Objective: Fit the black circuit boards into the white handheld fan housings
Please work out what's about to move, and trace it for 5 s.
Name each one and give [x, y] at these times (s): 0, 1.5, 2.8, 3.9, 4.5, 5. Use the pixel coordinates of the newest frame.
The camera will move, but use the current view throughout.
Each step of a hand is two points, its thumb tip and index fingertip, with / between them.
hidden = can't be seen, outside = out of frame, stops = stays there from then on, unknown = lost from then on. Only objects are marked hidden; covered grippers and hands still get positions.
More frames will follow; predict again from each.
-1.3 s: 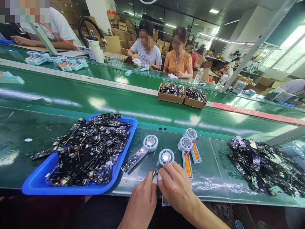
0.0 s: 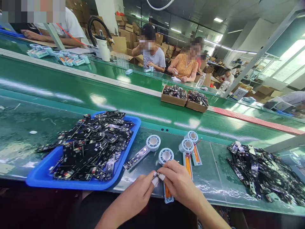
black circuit board: [155, 175] [149, 177] [147, 178] [146, 178] [144, 181] [153, 176]
right hand: [163, 174]/[156, 174] [163, 170]/[157, 172] [159, 173]/[153, 174] [164, 176]/[155, 177] [159, 176]/[152, 178] [162, 177]/[155, 183]

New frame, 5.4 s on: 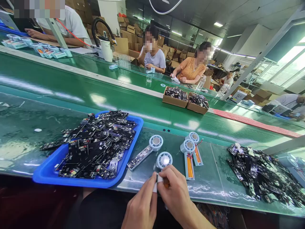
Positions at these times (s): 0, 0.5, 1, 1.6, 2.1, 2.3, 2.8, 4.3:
black circuit board: [157, 176] [156, 178] [158, 175] [174, 200] [181, 170] [173, 171] [169, 180] [172, 173]
pale fan housing with orange battery: [165, 170] [165, 170] [164, 180] [165, 179] [161, 166] [161, 166] [165, 175] [166, 164]
left hand: [152, 190]/[156, 175] [149, 184]/[161, 178] [151, 180]/[156, 171] [168, 183]/[169, 178] [160, 172]/[157, 165] [158, 173]/[155, 163] [157, 172]/[162, 168] [162, 172]/[161, 161]
right hand: [161, 177]/[157, 182] [159, 176]/[154, 179] [165, 171]/[158, 172] [165, 198]/[164, 190] [179, 171]/[175, 166] [177, 174]/[172, 176] [166, 180]/[175, 198] [177, 184]/[177, 165]

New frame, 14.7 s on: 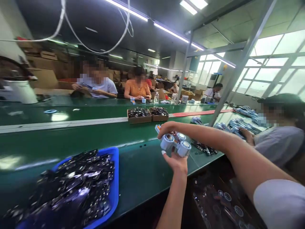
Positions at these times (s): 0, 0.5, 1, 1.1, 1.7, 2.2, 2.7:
bunch of pale fan housings: [174, 142] [153, 159] [155, 156] [154, 155] [156, 156] [160, 160] [167, 156]
left hand: [165, 151]/[175, 142] [155, 153]/[154, 152] [158, 171]/[155, 161] [150, 160]/[149, 154] [148, 149]/[144, 149] [155, 153]/[150, 148] [155, 149]/[156, 143]

